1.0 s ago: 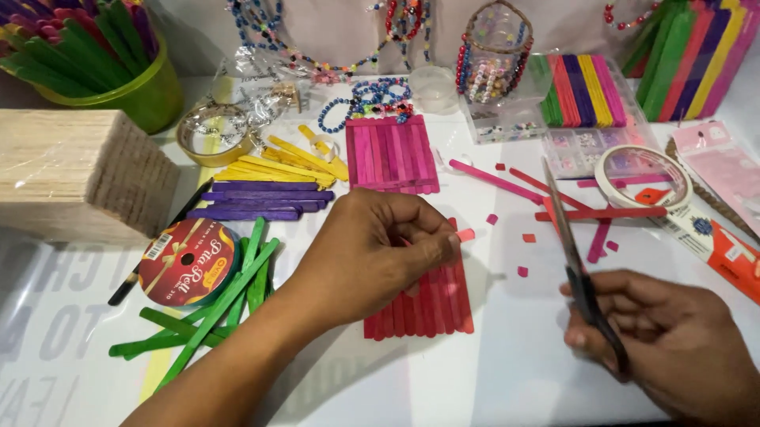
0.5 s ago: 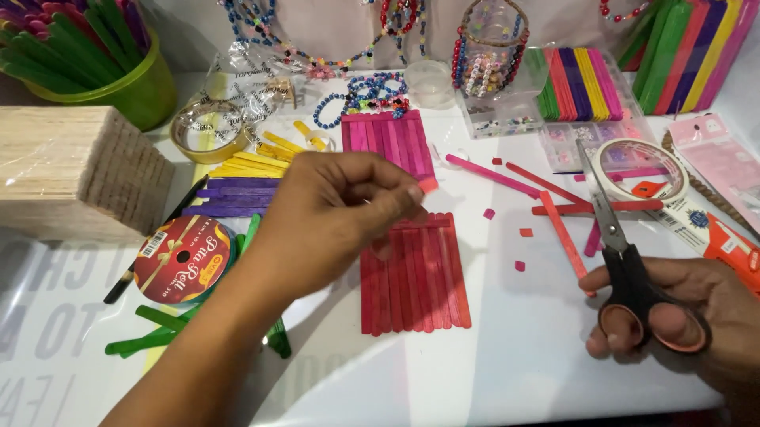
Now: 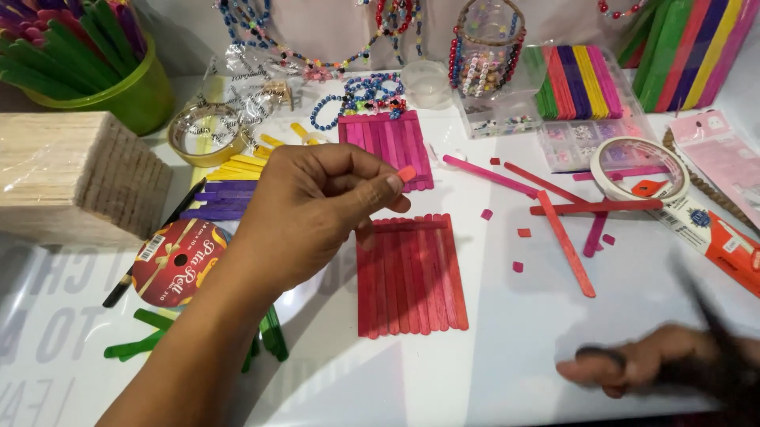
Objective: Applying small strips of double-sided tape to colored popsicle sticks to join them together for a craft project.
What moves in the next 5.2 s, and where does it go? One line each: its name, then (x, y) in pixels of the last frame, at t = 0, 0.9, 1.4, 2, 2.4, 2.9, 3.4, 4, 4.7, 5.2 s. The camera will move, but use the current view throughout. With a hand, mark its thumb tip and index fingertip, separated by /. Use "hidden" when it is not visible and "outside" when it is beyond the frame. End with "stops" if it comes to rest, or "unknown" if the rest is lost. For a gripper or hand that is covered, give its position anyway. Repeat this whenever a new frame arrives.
black-handled scissors: (716, 332) (507, 315) (514, 320) (520, 327) (523, 332) (526, 336) stops
short red popsicle stick piece: (405, 176) (491, 261) (494, 265) (506, 270) (510, 273) (516, 276) (519, 279) (520, 282) (521, 286) (525, 287)
left hand: (403, 177)/(400, 196) (480, 263)/(479, 282) (487, 266)/(481, 289) (500, 273)/(493, 295) (506, 275)/(500, 300) (510, 276)/(509, 301) (513, 279)/(512, 301) (514, 281)/(510, 308) (513, 286)/(513, 310) (516, 291)/(516, 315)
right hand: (633, 381)/(576, 376) (493, 415)/(492, 336) (499, 418)/(501, 342) (502, 426)/(519, 376) (500, 426)/(524, 390) outside/(526, 387) outside/(530, 390) outside/(536, 396) outside/(536, 399) outside/(539, 402)

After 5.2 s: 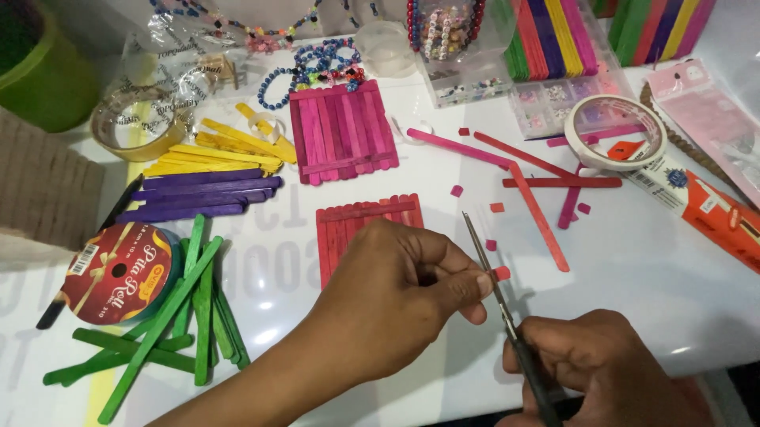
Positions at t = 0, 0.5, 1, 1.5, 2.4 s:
black-handled scissors: (508, 320) (511, 329) (513, 336) (513, 335) (604, 213)
short red popsicle stick piece: (496, 275) (502, 281) (504, 285) (505, 284) (305, 133)
left hand: (487, 280)/(487, 306) (494, 285)/(491, 312) (493, 289)/(491, 314) (493, 291)/(492, 309) (337, 131)/(325, 163)
right hand: outside/(519, 382) outside/(518, 389) outside/(511, 399) outside/(514, 399) (574, 284)/(619, 260)

